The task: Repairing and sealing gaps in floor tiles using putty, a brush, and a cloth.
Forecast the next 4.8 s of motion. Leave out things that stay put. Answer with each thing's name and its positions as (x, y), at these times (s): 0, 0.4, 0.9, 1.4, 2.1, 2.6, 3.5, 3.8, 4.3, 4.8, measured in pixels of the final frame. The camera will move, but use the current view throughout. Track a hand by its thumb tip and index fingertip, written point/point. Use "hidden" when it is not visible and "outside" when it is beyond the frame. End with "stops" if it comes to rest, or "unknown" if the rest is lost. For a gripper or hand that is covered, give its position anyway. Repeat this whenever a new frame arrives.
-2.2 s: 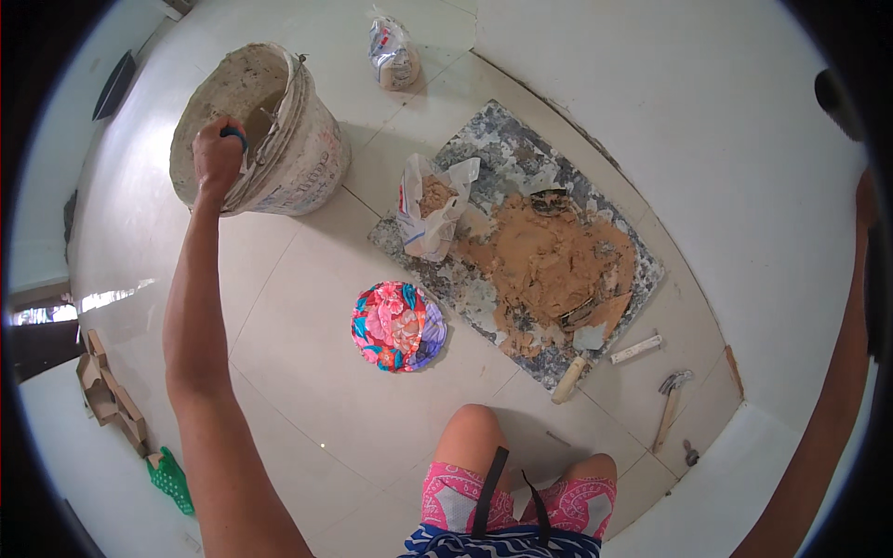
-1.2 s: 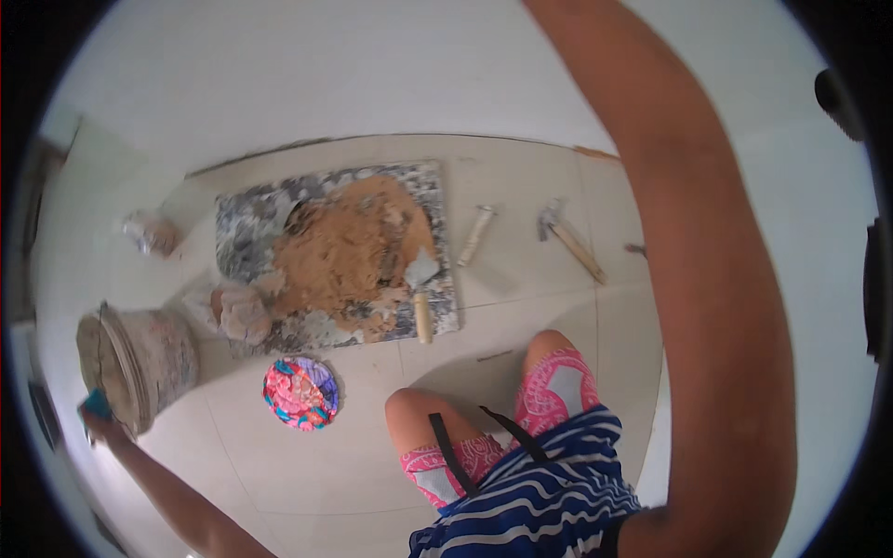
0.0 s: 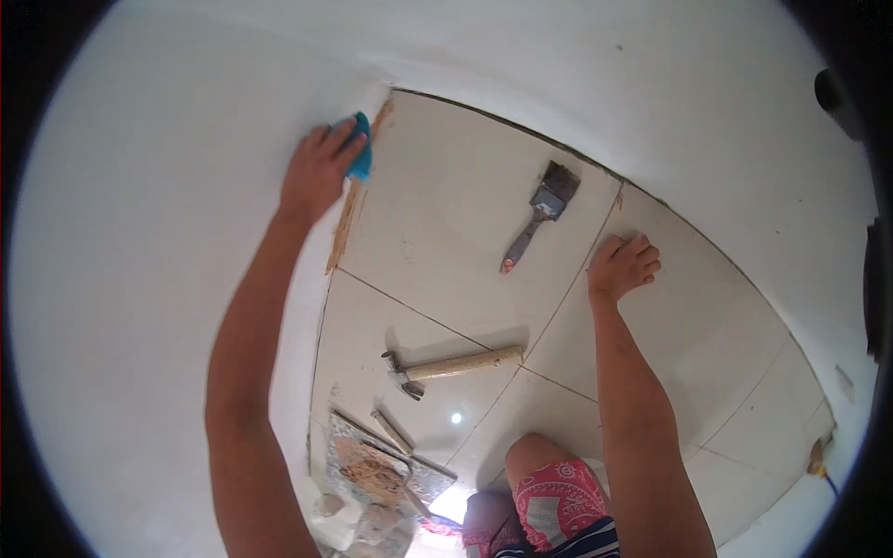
blue cloth: (359, 145) (379, 114) (377, 110) (362, 116) (347, 167) (333, 213) (337, 382) (352, 470) outside outside
left hand: (336, 167)/(362, 134) (357, 133)/(383, 109) (368, 122)/(380, 109) (365, 143)/(367, 134) (350, 199)/(355, 187) (340, 241)/(342, 230) (327, 381)/(347, 361) (316, 480)/(326, 427) outside outside
right hand: (622, 241)/(636, 244) (615, 243)/(628, 245) (614, 245)/(628, 245) (618, 242)/(630, 243) (619, 237)/(632, 239) (620, 236)/(632, 239) (623, 230)/(641, 233) (620, 217)/(638, 217) (655, 286)/(657, 269) (666, 414)/(672, 403)

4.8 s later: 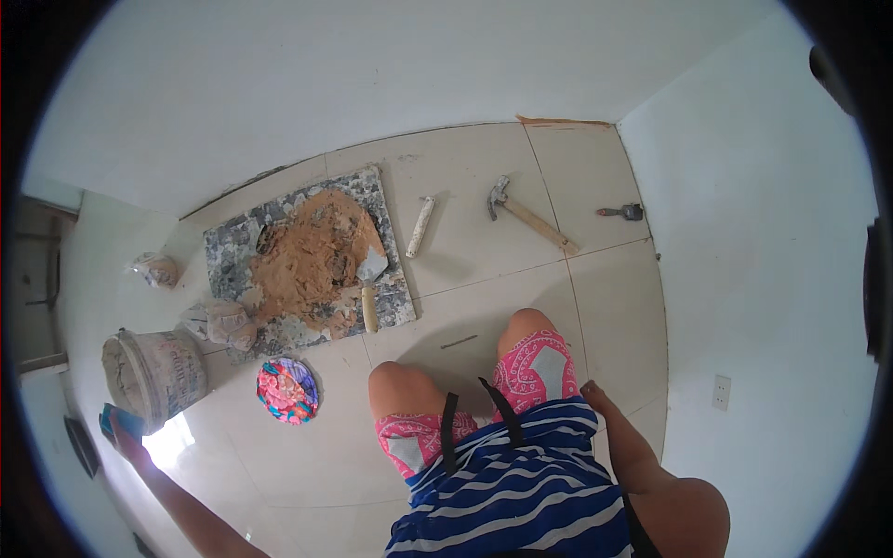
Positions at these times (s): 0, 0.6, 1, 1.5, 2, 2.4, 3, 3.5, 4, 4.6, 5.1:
gray-handled paintbrush: (624, 212) (624, 212) (624, 212) (624, 212) (624, 212) (624, 212) (624, 212) (624, 212) (615, 204) (561, 127) (559, 126)
left hand: (110, 411)/(110, 410) (115, 400)/(114, 404) (138, 399)/(138, 403) (147, 392)/(148, 397) (149, 391)/(150, 395) (148, 391)/(149, 394) (138, 381)/(140, 384) (204, 300)/(200, 290) (460, 192)/(448, 175) (459, 197)/(442, 183) (460, 199)/(444, 184)
right hand: (578, 392)/(580, 390) (577, 368)/(582, 369) (583, 355)/(589, 355) (568, 350)/(574, 351) (569, 350)/(575, 349) (568, 350)/(574, 348) (568, 347)/(572, 344) (594, 305)/(605, 288) (612, 217)/(615, 204) (556, 149)/(560, 142) (554, 146)/(558, 139)

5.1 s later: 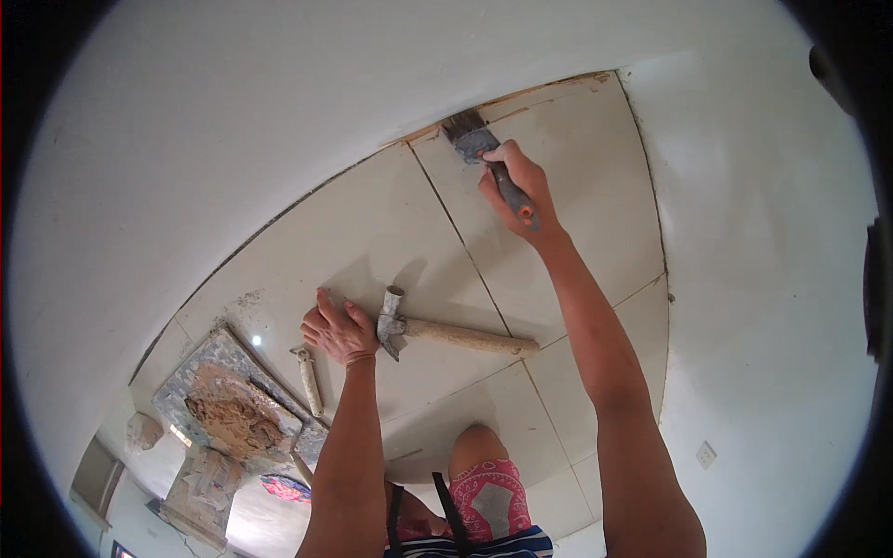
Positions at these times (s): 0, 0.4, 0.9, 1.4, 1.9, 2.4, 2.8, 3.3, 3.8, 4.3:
gray-handled paintbrush: (487, 159) (510, 157) (554, 122) (553, 115) (563, 114) (591, 105) (639, 88) (594, 108) (622, 106) (634, 99)
right hand: (488, 172)/(495, 159) (514, 168)/(521, 157) (556, 125)/(562, 120) (559, 121)/(558, 114) (562, 117)/(565, 112) (590, 109)/(590, 104) (631, 92)/(633, 90) (573, 107)/(585, 106) (612, 105)/(622, 106) (621, 92)/(626, 95)

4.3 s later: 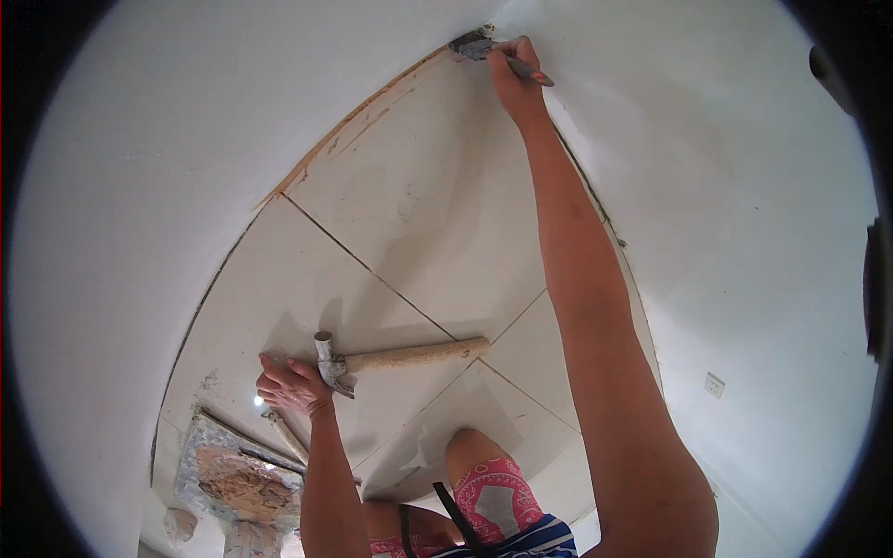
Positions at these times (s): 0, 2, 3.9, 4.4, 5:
gray-handled paintbrush: (494, 53) (342, 177) (463, 76) (360, 153) (333, 185)
right hand: (486, 51)/(494, 51) (338, 164)/(348, 163) (486, 89)/(474, 83) (369, 133)/(374, 144) (339, 173)/(350, 181)

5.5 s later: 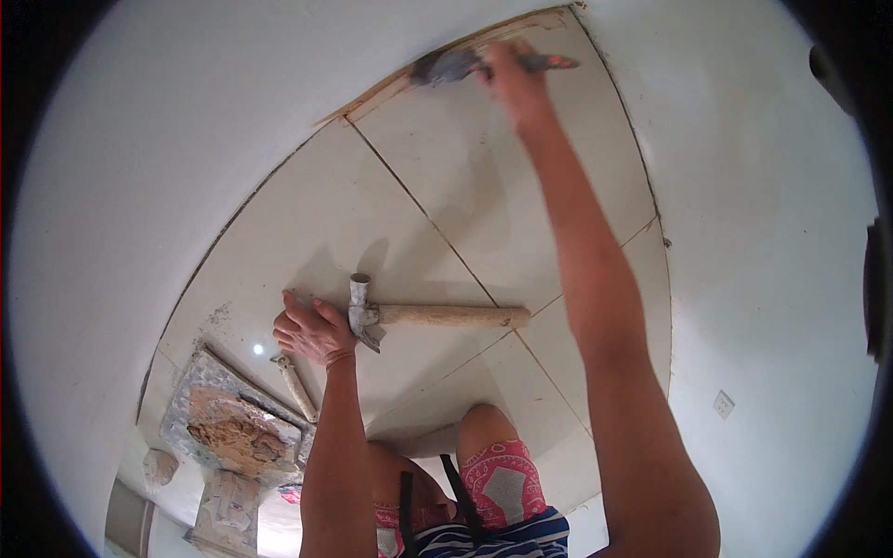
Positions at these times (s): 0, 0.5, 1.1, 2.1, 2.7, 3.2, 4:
gray-handled paintbrush: (479, 64) (551, 36) (490, 81) (600, 45) (587, 23) (504, 73) (539, 82)
right hand: (488, 46)/(484, 61) (566, 23)/(565, 40) (492, 68)/(500, 77) (606, 36)/(602, 43) (594, 15)/(596, 26) (520, 60)/(523, 73) (547, 75)/(547, 82)

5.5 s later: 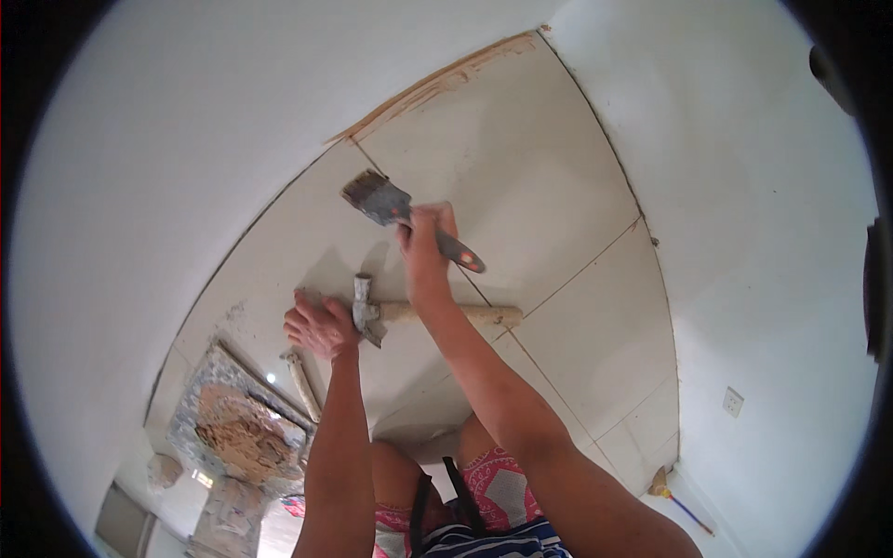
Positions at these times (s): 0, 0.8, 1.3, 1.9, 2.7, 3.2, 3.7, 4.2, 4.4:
gray-handled paintbrush: (403, 216) (332, 439) (237, 449) (233, 437) (209, 424) (227, 430) (176, 401) (421, 173) (448, 132)
left hand: (323, 301)/(292, 294) (324, 497)/(318, 489) (335, 487)/(328, 487) (334, 474)/(332, 484) (333, 477)/(329, 487) (329, 480)/(326, 489) (328, 481)/(327, 488) (333, 475)/(326, 480) (347, 466)/(337, 472)
right hand: (414, 210)/(413, 215) (335, 443)/(340, 432) (236, 449)/(237, 444) (233, 439)/(232, 434) (195, 421)/(199, 416) (230, 434)/(223, 425) (161, 396)/(169, 395) (429, 160)/(421, 161) (466, 129)/(468, 134)

